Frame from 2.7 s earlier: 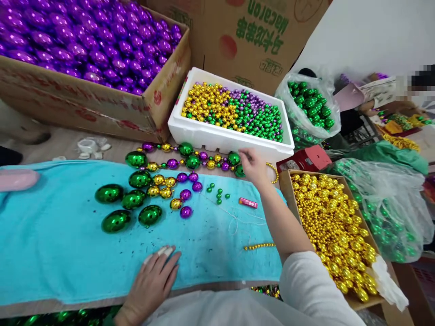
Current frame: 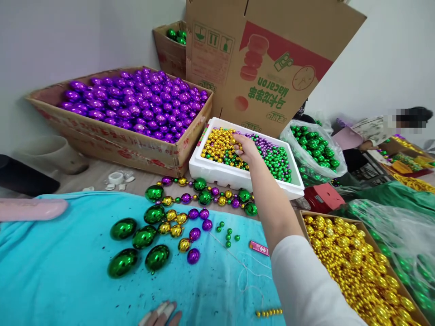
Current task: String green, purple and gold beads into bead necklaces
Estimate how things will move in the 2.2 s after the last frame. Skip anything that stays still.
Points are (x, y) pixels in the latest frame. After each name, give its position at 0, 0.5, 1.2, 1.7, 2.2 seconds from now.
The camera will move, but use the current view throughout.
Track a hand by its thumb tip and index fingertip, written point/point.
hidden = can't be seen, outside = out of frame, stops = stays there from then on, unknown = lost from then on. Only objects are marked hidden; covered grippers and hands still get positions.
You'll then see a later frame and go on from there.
handful of small gold beads: (238, 147) (241, 190) (236, 218) (233, 219) (233, 225)
right hand: (230, 139)/(228, 139) (248, 175)/(233, 172) (237, 216)/(229, 202) (233, 222)/(230, 215) (239, 224)/(235, 217)

